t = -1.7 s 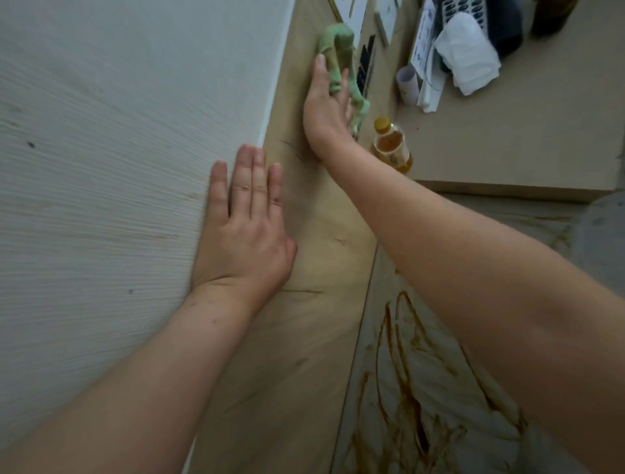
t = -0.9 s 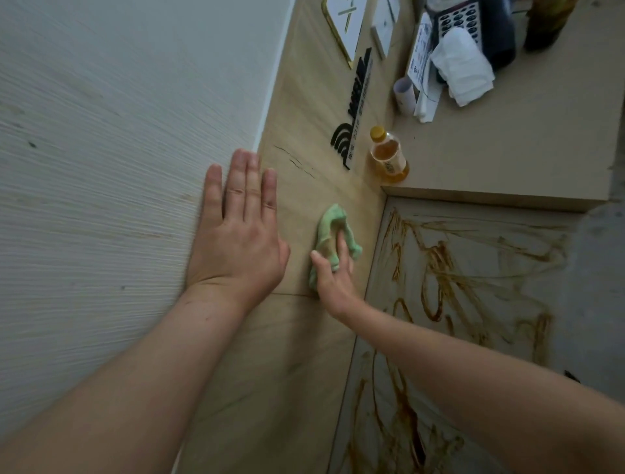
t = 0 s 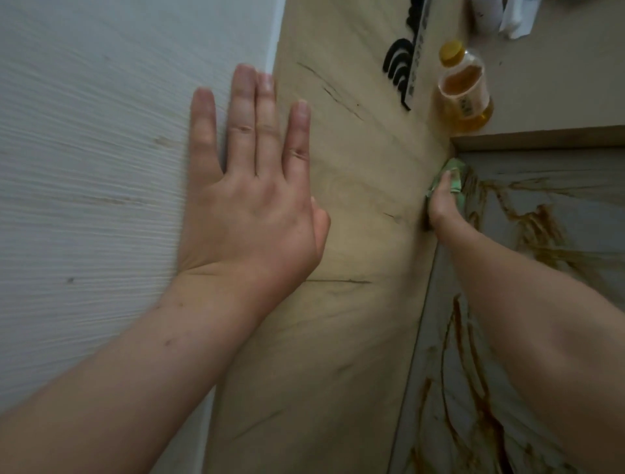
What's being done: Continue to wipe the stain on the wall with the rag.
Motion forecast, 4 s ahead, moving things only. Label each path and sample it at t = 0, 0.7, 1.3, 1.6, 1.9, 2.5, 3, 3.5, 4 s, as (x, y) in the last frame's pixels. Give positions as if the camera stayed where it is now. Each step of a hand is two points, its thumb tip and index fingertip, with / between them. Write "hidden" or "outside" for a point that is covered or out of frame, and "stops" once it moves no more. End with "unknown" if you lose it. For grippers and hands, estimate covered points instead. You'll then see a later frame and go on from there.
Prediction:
green rag: (451, 180) (380, 168) (374, 114) (431, 236) (433, 276) (400, 218) (349, 214) (290, 309) outside
left hand: (323, 183)/(302, 86) (329, 190)/(298, 85) (330, 188)/(303, 84) (325, 186)/(303, 85) (324, 185)/(302, 89) (324, 186)/(300, 89) (184, 453)/(157, 363) outside outside
right hand: (445, 173)/(445, 202) (372, 180)/(385, 141) (351, 138)/(363, 95) (422, 227)/(431, 242) (423, 253)/(404, 274) (392, 213)/(409, 211) (322, 215)/(351, 188) (252, 340)/(275, 289) outside

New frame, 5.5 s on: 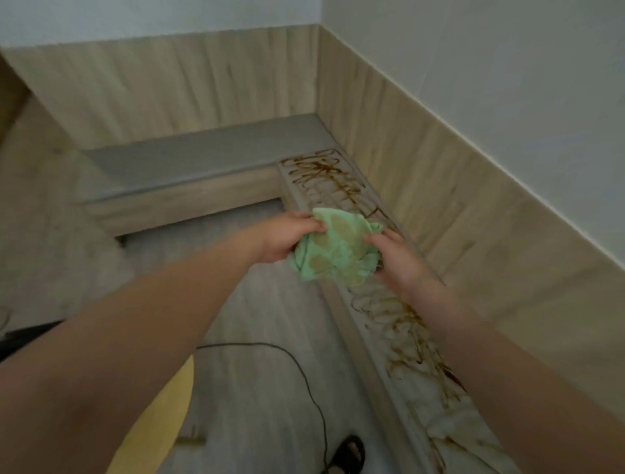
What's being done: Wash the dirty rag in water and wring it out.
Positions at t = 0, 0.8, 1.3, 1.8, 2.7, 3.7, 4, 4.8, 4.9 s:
green rag: (336, 245) outside outside (39, 395) (28, 392) (15, 405) (36, 385) (43, 379) (45, 385)
left hand: (325, 227)/(332, 227) outside outside (28, 410)/(35, 407) (36, 375)/(51, 376) (33, 384)/(23, 382) (21, 390)/(34, 378) (20, 429)/(31, 416) (25, 418)/(30, 413)
right hand: (362, 238)/(360, 232) outside (15, 368)/(32, 366) (52, 378)/(51, 378) (19, 373)/(15, 391) (16, 386)/(19, 401) (40, 361)/(55, 362) (70, 333)/(65, 336) (66, 346)/(68, 332)

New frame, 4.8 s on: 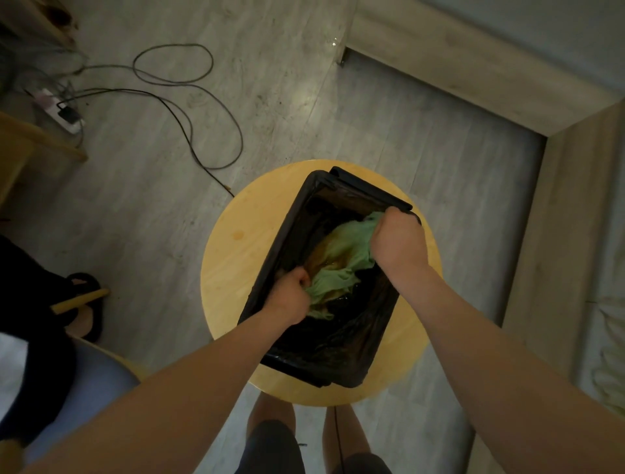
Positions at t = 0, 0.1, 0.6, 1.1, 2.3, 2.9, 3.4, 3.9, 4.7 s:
green rag: (339, 262) (335, 269) (317, 273) (324, 268) (312, 264) (330, 258) (324, 256) (320, 273) (319, 255)
left hand: (295, 296)/(309, 290) (304, 289)/(311, 288) (307, 240)/(329, 259) (315, 248)/(329, 258) (308, 246)/(328, 257) (322, 256)/(319, 254) (316, 262)/(319, 265) (312, 267)/(324, 260) (321, 256)/(336, 255)
right hand: (394, 231)/(386, 229) (378, 242)/(379, 218) (311, 253)/(319, 280) (342, 232)/(346, 243) (312, 258)/(305, 274) (350, 237)/(357, 244) (313, 257)/(317, 289) (328, 247)/(328, 242) (323, 248)/(326, 261)

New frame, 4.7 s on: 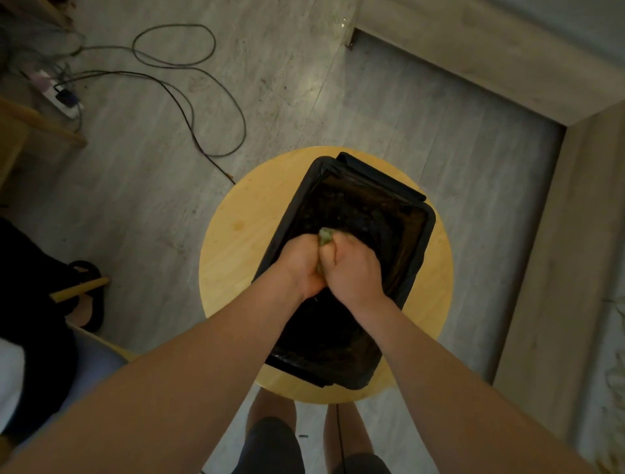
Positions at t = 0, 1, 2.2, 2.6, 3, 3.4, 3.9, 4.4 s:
green rag: (323, 248) (330, 260) (324, 255) (332, 260) (316, 250) (327, 260) (320, 269) (356, 260)
left hand: (325, 249)/(341, 249) (323, 253)/(330, 252) (327, 232)/(344, 245) (332, 255)/(346, 253) (320, 236)/(337, 249) (329, 250)/(342, 251) (317, 235)/(331, 248) (353, 213)/(371, 247)
right hand: (328, 241)/(331, 255) (352, 221)/(369, 225) (329, 241)/(321, 263) (343, 229)/(344, 244) (323, 242)/(314, 258) (345, 231)/(349, 241) (330, 239)/(326, 278) (384, 221)/(353, 230)

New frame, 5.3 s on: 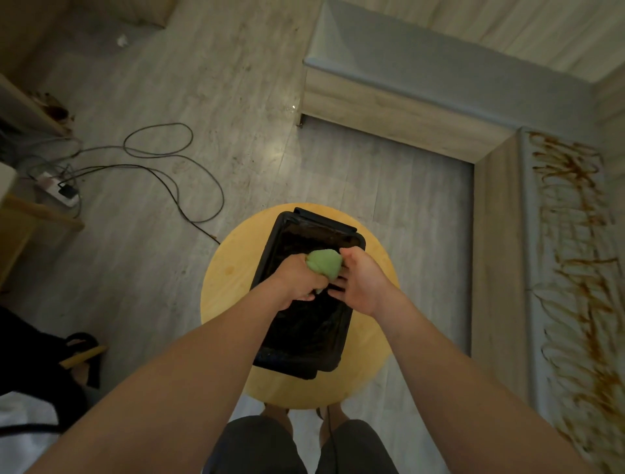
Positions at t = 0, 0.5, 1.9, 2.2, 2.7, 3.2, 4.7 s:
green rag: (324, 265) (335, 258) (328, 259) (327, 265) (322, 263) (327, 257) (330, 252)
left hand: (326, 285)/(326, 274) (330, 279)/(329, 250) (317, 280)/(339, 226) (320, 277)/(337, 231) (301, 264)/(303, 266) (315, 272)/(329, 234) (311, 260)/(331, 225)
right hand: (339, 254)/(323, 257) (326, 285)/(318, 271) (329, 288)/(329, 279) (325, 294)/(328, 280) (321, 261)/(326, 256) (329, 285)/(339, 276) (322, 279)/(335, 274)

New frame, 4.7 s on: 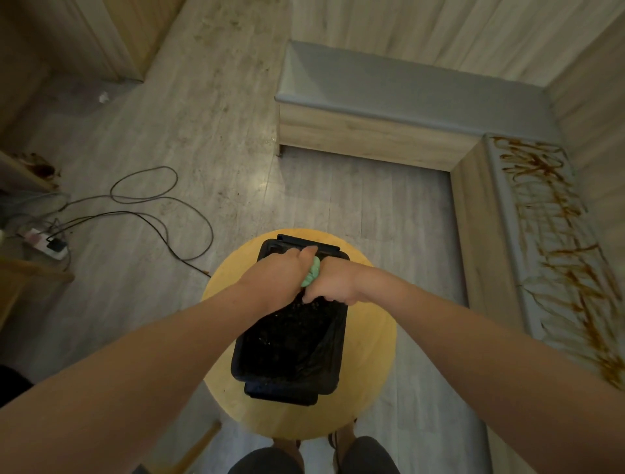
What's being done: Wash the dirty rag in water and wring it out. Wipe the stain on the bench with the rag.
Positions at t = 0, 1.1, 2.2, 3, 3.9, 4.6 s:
green rag: (311, 273) (310, 253) outside outside outside (610, 36)
left hand: (294, 283)/(310, 247) (283, 286)/(289, 268) outside outside outside (616, 32)/(603, 38)
right hand: (306, 300)/(318, 293) (314, 252)/(324, 245) outside outside outside outside

